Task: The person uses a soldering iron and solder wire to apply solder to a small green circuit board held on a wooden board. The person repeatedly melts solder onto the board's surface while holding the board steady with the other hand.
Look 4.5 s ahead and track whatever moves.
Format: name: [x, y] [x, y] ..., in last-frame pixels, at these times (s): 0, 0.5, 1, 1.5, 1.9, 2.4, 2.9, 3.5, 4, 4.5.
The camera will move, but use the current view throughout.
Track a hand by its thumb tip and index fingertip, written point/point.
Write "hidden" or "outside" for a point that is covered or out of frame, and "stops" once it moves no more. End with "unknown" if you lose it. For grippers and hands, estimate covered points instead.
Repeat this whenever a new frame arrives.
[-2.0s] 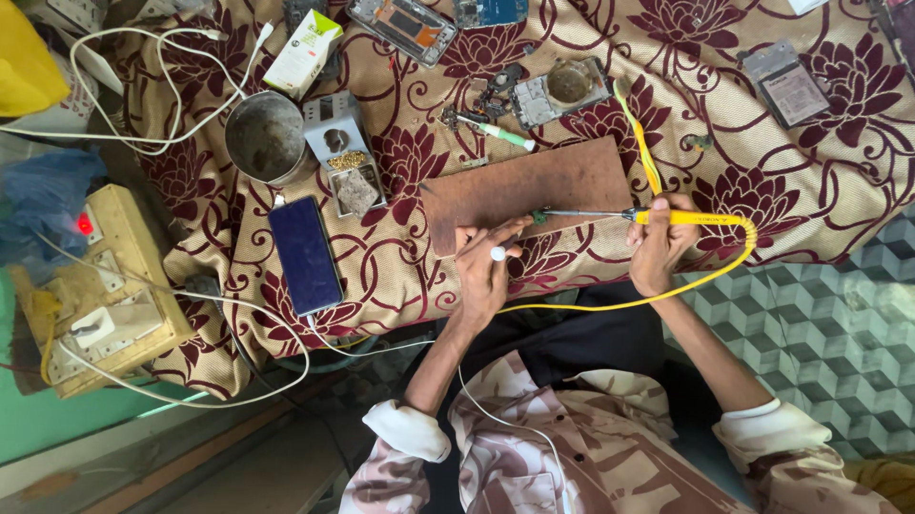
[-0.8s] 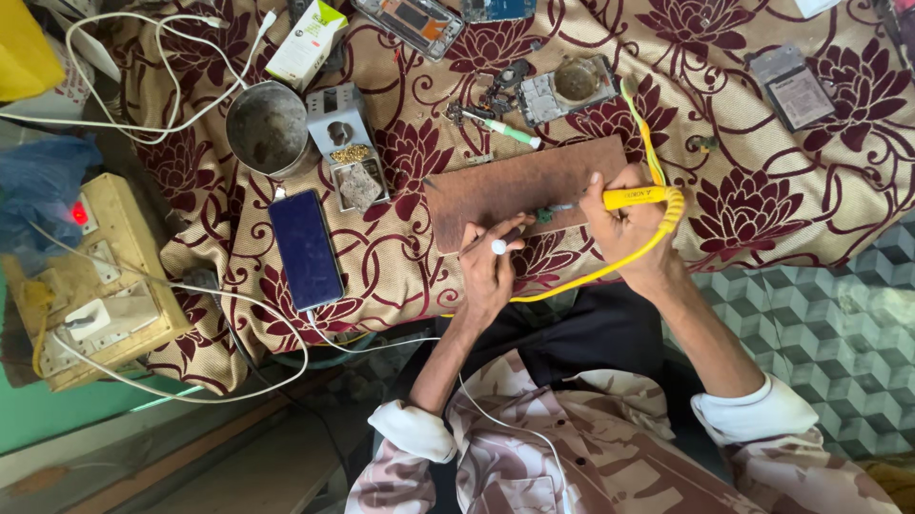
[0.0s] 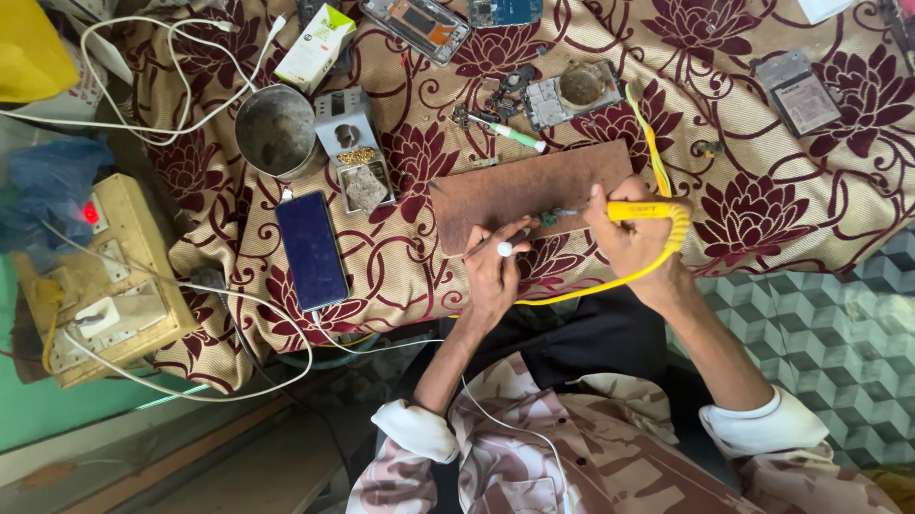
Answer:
yellow soldering iron: [620, 210] [618, 209] [698, 214] [688, 219] [676, 225] [673, 225] [675, 223] [675, 225] [668, 243] [649, 235]
right hand: [593, 196]/[617, 217] [591, 191]/[616, 220] [710, 199]/[705, 209] [699, 204]/[686, 212] [679, 212]/[668, 216] [675, 213]/[665, 216] [678, 211]/[665, 212] [675, 214]/[663, 217] [659, 227]/[656, 224] [621, 214]/[638, 234]

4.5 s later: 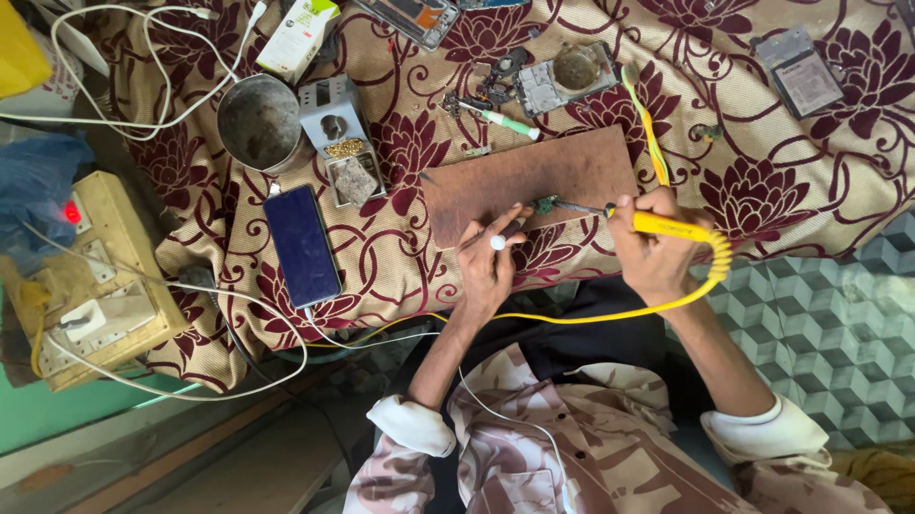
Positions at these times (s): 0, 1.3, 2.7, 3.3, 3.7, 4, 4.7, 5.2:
yellow soldering iron: [646, 223] [642, 167] [651, 202] [712, 240] [705, 258] [707, 263] [691, 190] [676, 197]
small green circuit board: [543, 206] [544, 203] [540, 185] [537, 194] stops
small dark screwdriver with white cap: [510, 231] [512, 226] [515, 227] [493, 213] [503, 216] [503, 214] [494, 210] [492, 216]
left hand: [509, 230]/[516, 205] [508, 229]/[518, 204] [511, 227]/[523, 202] [492, 219]/[499, 203] [505, 219]/[518, 221] [506, 216]/[513, 215] [491, 212]/[500, 199] [492, 219]/[504, 220]
right hand: [618, 202]/[635, 221] [615, 153]/[629, 166] [634, 188]/[638, 195] [721, 228]/[717, 227] [709, 252]/[709, 244] [708, 261]/[714, 246] [709, 184]/[691, 180] [692, 193]/[679, 191]

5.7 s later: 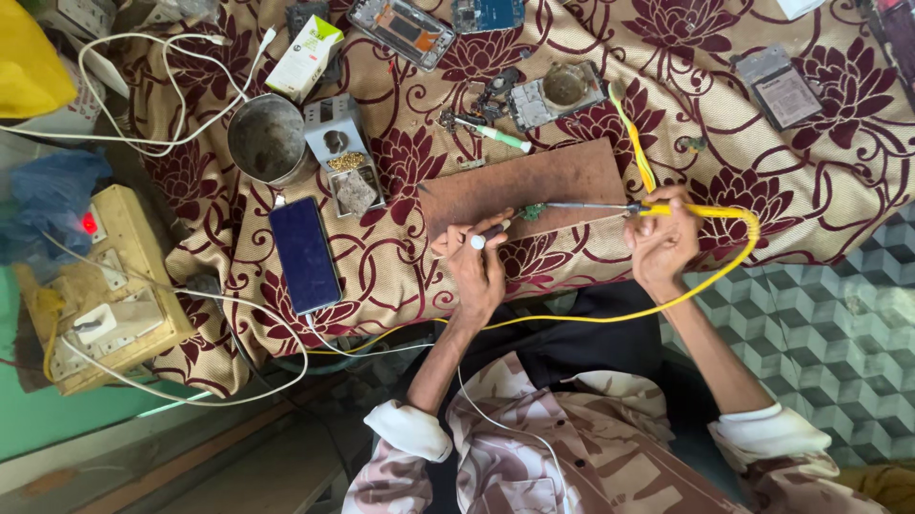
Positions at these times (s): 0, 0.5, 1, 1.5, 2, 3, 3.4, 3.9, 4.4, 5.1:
yellow soldering iron: [665, 210] [682, 224] [676, 209] [667, 216] [661, 224] [659, 226] [657, 232] [637, 223] [629, 211] [682, 147]
right hand: [685, 201]/[660, 200] [684, 205]/[678, 213] [674, 209]/[663, 196] [677, 208]/[662, 206] [667, 214]/[648, 210] [662, 214]/[647, 214] [650, 215]/[640, 220] [615, 206]/[617, 214] [603, 192]/[626, 220] [675, 134]/[679, 136]

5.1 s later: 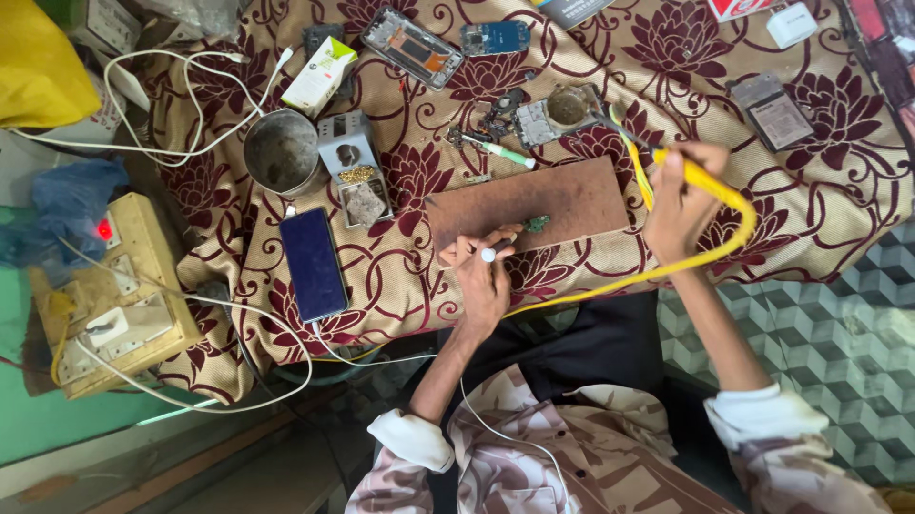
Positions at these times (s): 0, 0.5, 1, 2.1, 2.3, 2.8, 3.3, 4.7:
yellow soldering iron: [681, 167] [634, 119] [646, 120] [654, 236] [651, 238] [648, 241] [650, 242] [649, 255]
right hand: [673, 154]/[677, 156] [621, 108]/[623, 119] [638, 105]/[637, 116] [659, 225]/[647, 224] [656, 229]/[643, 228] [647, 234]/[633, 233] [652, 233]/[640, 232] [639, 243]/[636, 242]

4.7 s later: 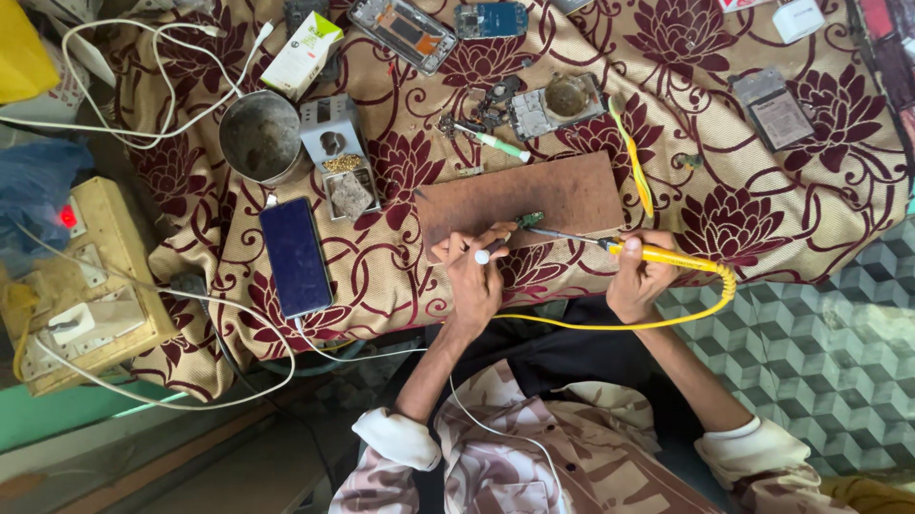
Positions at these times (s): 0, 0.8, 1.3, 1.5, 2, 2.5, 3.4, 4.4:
yellow soldering iron: [640, 251] [645, 250] [647, 239] stops
right hand: [632, 239]/[629, 237] [636, 234]/[638, 234] [639, 224]/[636, 230] [644, 221]/[638, 227] stops

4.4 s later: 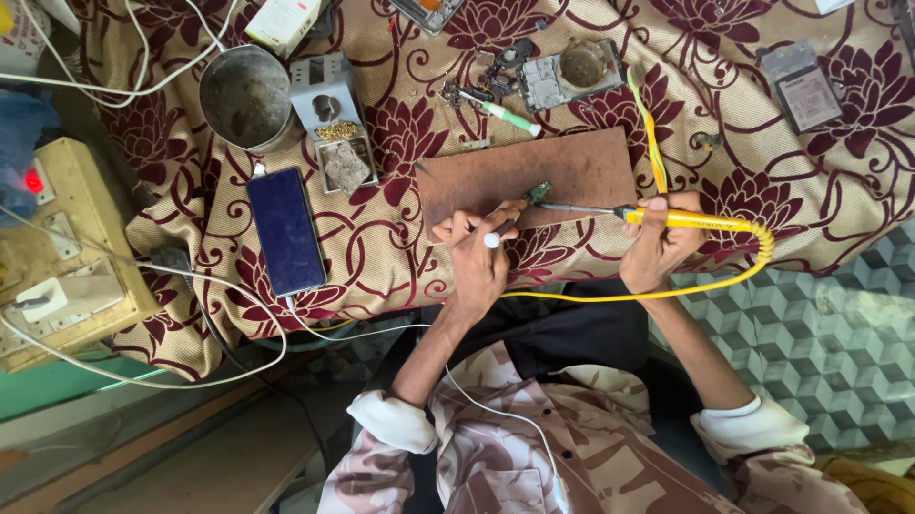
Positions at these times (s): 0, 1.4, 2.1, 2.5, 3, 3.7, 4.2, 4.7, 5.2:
yellow soldering iron: [658, 217] [650, 228] [650, 222] [648, 222] [643, 225] [634, 223] [626, 205] [600, 190] [605, 226]
small dark screwdriver with white cap: [503, 228] [501, 228] [501, 227] [501, 227] [500, 228] [495, 220] [485, 180] [471, 173] [477, 177]
left hand: [494, 242]/[511, 213] [492, 245]/[510, 212] [492, 243]/[510, 210] [493, 242]/[509, 211] [497, 231]/[508, 211] [494, 223]/[507, 204] [460, 208]/[497, 179] [460, 211]/[486, 167] [541, 231]/[568, 207]
right hand: [657, 199]/[648, 210] [643, 211]/[639, 215] [642, 206]/[640, 210] [644, 208]/[640, 210] [635, 209]/[633, 211] [618, 206]/[624, 211] [602, 190]/[608, 200] [573, 180]/[586, 198] [583, 207]/[599, 208]

